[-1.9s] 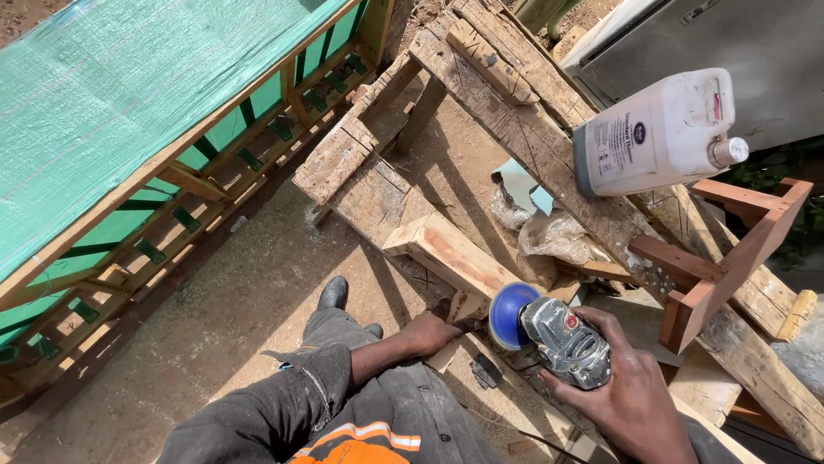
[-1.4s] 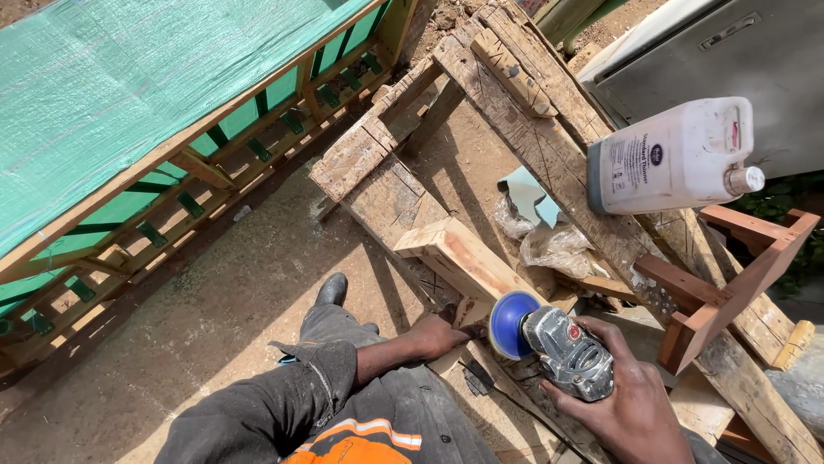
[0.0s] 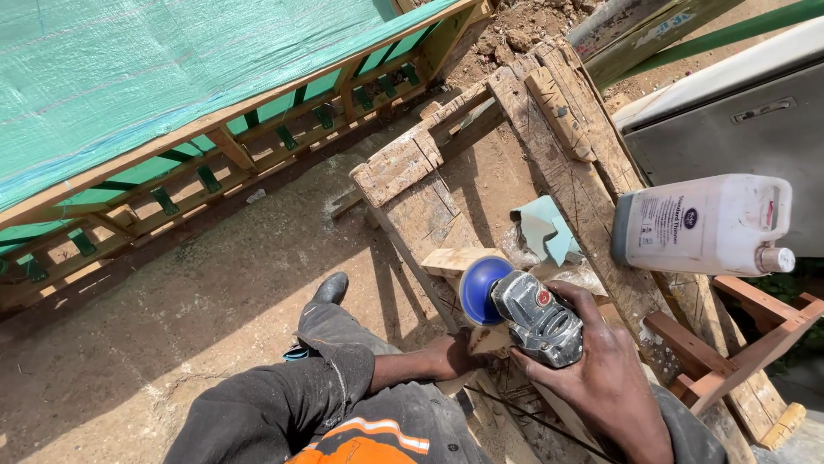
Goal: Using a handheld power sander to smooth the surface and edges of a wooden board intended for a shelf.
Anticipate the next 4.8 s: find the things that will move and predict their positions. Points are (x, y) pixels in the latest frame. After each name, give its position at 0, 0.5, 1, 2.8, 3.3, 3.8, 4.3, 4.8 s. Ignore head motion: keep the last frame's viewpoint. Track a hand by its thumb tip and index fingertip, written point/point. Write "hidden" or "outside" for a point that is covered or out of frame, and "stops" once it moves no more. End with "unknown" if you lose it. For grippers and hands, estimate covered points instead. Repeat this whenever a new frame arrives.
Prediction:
handheld power sander with blue disc: (532, 316) (565, 344) (590, 400) hidden hidden hidden (591, 392) (565, 385)
pale wooden shelf board with brackets: (453, 266) (485, 275) (513, 308) (653, 436) (636, 425) (616, 408) (511, 308) (521, 310)
left hand: (498, 359)/(504, 345) (489, 358)/(456, 370) (499, 359)/(463, 369) (547, 308)/(531, 253) (546, 325)/(531, 254) (508, 311)/(521, 248) (474, 267)/(482, 258) (465, 269)/(479, 249)
right hand: (517, 360)/(548, 289) (548, 388)/(582, 317) (567, 436)/(605, 372) unknown

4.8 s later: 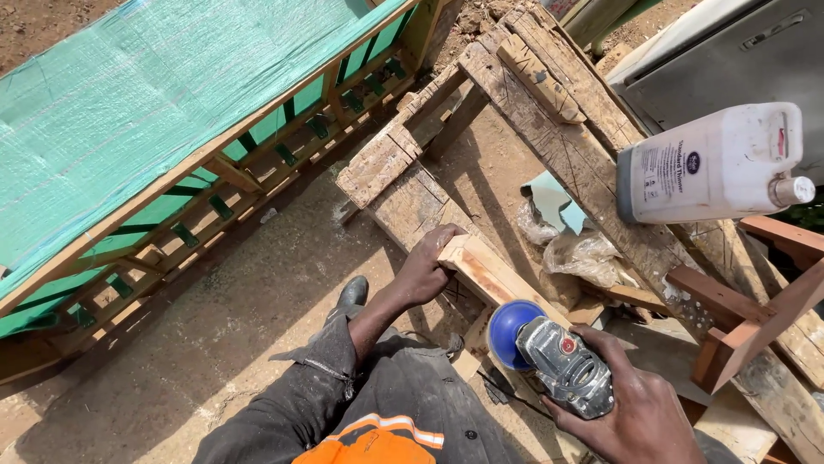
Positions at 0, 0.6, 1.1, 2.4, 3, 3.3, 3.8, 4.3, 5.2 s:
handheld power sander with blue disc: (560, 362) (527, 342) (543, 365) (534, 345) (567, 360) (600, 382) (545, 312) (538, 293) outside
pale wooden shelf board with brackets: (515, 291) (509, 279) (596, 355) (612, 370) (640, 389) (644, 387) (634, 386) (644, 391) (702, 446)
left hand: (454, 259)/(464, 237) (448, 260)/(463, 247) (441, 261)/(464, 242) (435, 265)/(460, 245) (434, 262)/(462, 241) (444, 253)/(461, 244) (441, 255)/(459, 246) (439, 256)/(459, 243) (485, 299)/(539, 268)
right hand: (551, 414)/(579, 329) (512, 386)/(542, 314) (524, 405)/(563, 341) (505, 382)/(555, 327) (534, 388)/(590, 345) (561, 402)/(621, 377) (509, 345)/(565, 298) (508, 329)/(561, 279) unknown

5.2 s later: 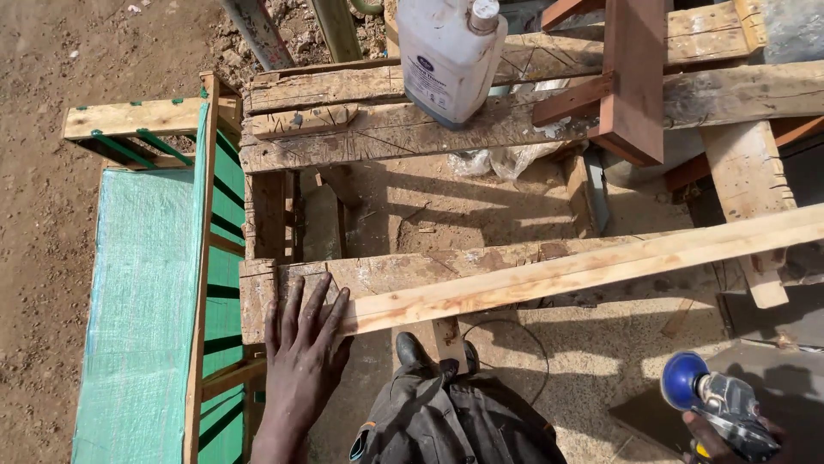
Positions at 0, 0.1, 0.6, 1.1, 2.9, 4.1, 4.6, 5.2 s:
handheld power sander with blue disc: (669, 393) (707, 404) (716, 406) (719, 413) outside outside outside outside
pale wooden shelf board with brackets: (592, 268) (605, 262) (659, 261) (610, 256) (803, 199) (645, 264) (591, 250) (473, 281)
left hand: (347, 339)/(340, 290) (385, 342)/(367, 283) (561, 316)/(593, 260) (626, 305)/(676, 247) outside (632, 283)/(623, 236) (597, 254)/(570, 207) (534, 265)/(527, 245)

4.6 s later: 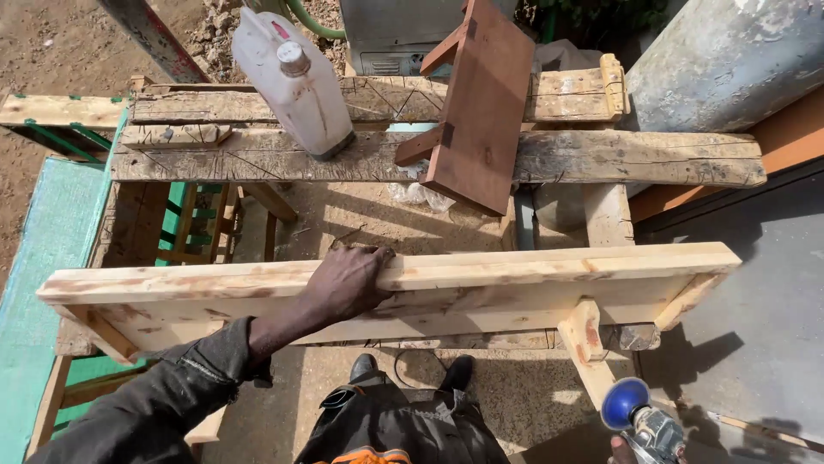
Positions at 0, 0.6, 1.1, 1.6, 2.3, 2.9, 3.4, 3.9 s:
handheld power sander with blue disc: (654, 432) outside outside outside outside outside outside outside
pale wooden shelf board with brackets: (393, 294) (291, 311) (278, 301) (267, 290) (229, 285) (194, 285) (229, 284) (262, 275)
left hand: (398, 299)/(388, 249) (357, 301)/(364, 280) (339, 286)/(339, 270) (295, 258)/(309, 241) (258, 257)/(257, 231) (348, 406)/(357, 390) (393, 338)/(406, 335) (408, 332)/(421, 341)
right hand: (713, 400)/(635, 436) outside outside outside outside outside outside outside

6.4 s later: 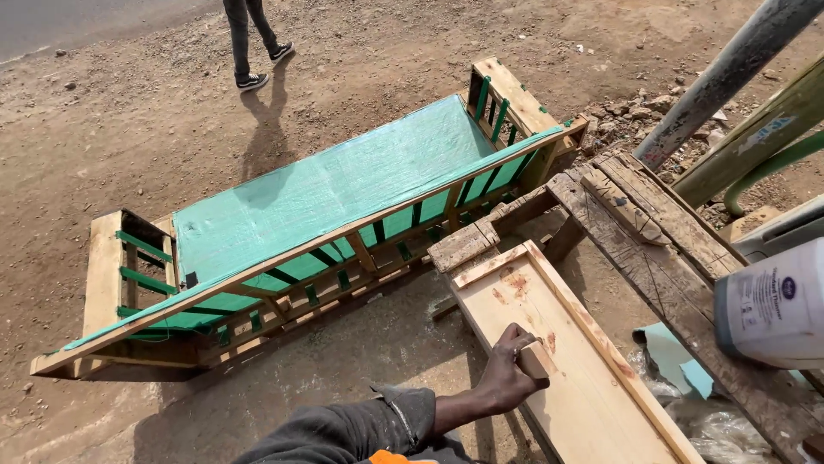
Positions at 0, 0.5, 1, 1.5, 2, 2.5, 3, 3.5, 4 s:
pale wooden shelf board with brackets: (599, 400) outside (650, 460) stops
left hand: (552, 382)/(540, 338) (538, 353)/(526, 329) (528, 386)/(518, 370) outside outside outside outside outside outside

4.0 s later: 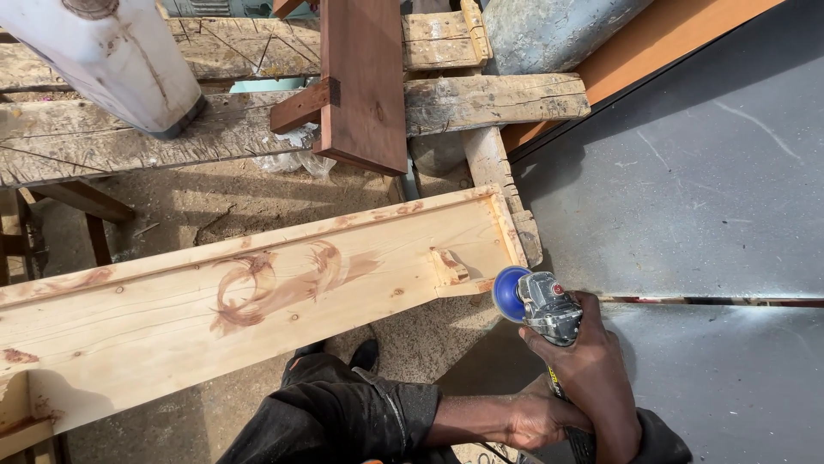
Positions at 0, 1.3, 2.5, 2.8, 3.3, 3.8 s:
handheld power sander with blue disc: (547, 309) (546, 308) (541, 315) (550, 313) (548, 308) (534, 320)
left hand: (599, 425)/(602, 410) (595, 424)/(601, 409) (593, 432)/(597, 417) (600, 427)/(602, 412) (597, 424)/(602, 406) (580, 444)/(596, 450)
right hand: (525, 337)/(562, 301) (522, 331)/(562, 298) (518, 338)/(557, 301) (526, 334)/(565, 302) (525, 330)/(563, 299) (506, 345)/(548, 307)

